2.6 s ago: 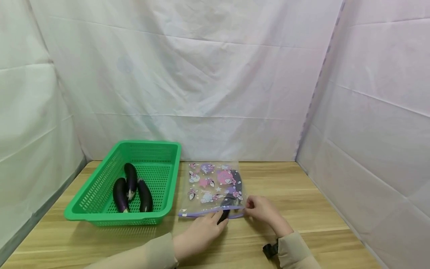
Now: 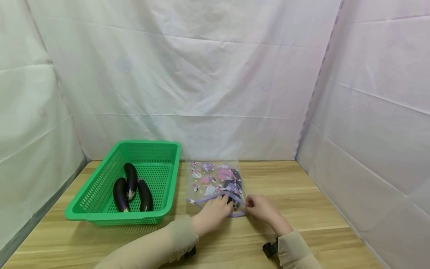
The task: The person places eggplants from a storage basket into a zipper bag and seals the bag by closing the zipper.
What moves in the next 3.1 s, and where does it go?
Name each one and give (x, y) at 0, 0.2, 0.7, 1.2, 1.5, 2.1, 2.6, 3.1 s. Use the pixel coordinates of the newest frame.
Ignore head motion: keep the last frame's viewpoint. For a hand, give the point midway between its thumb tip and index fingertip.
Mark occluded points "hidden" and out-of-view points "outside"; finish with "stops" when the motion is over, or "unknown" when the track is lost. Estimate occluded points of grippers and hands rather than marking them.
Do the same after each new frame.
left hand: (227, 207) (228, 207) (228, 204) (229, 205) (228, 210) (230, 220) (223, 230) (197, 204)

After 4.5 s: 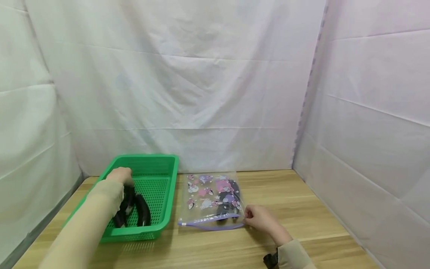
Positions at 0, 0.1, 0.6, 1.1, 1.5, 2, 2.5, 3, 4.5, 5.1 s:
dark purple eggplant: (128, 191) (129, 191) (132, 191) (132, 192) (134, 192) (134, 190) (134, 189) (134, 187) (133, 179) (136, 180)
left hand: (129, 183) (128, 185) (131, 186) (135, 188) (138, 190) (138, 189) (137, 187) (136, 183) stops

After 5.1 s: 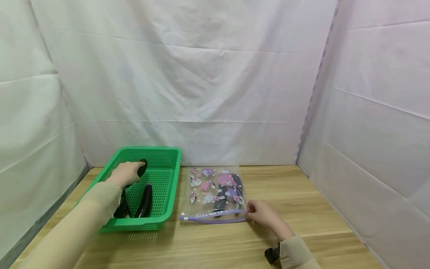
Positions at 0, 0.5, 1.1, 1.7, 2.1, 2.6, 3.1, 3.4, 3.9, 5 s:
dark purple eggplant: (139, 171) (139, 170) (140, 168) (145, 166) (146, 164) (150, 165) (156, 166) (159, 168) (164, 169) (177, 174)
left hand: (140, 172) (141, 171) (141, 168) (146, 168) (147, 167) (150, 167) (156, 169) (159, 171) (164, 172) (177, 178)

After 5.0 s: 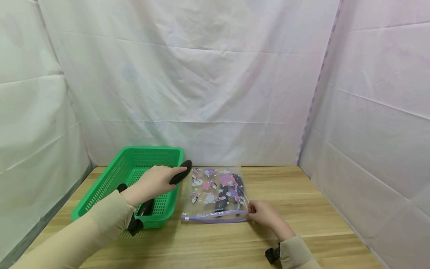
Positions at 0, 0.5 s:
dark purple eggplant: (179, 174) (191, 183)
left hand: (179, 178) (193, 188)

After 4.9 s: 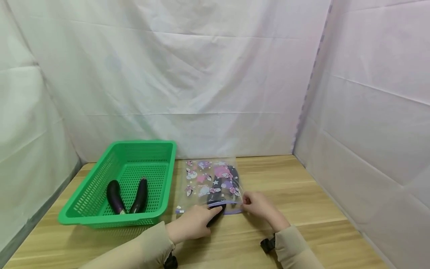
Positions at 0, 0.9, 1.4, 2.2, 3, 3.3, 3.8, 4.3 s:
dark purple eggplant: (214, 214) (217, 211) (218, 209) (219, 207) stops
left hand: (215, 221) (222, 218) (222, 215) (223, 217) (217, 224) (216, 225) (216, 227) (219, 223)

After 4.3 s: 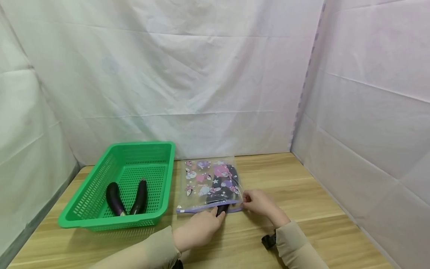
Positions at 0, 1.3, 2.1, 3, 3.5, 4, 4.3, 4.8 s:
dark purple eggplant: (221, 204) (220, 201) (216, 191) (216, 187) (212, 190) stops
left hand: (220, 222) (220, 219) (228, 215) (230, 212) (224, 230) (200, 223) (179, 194) (151, 171)

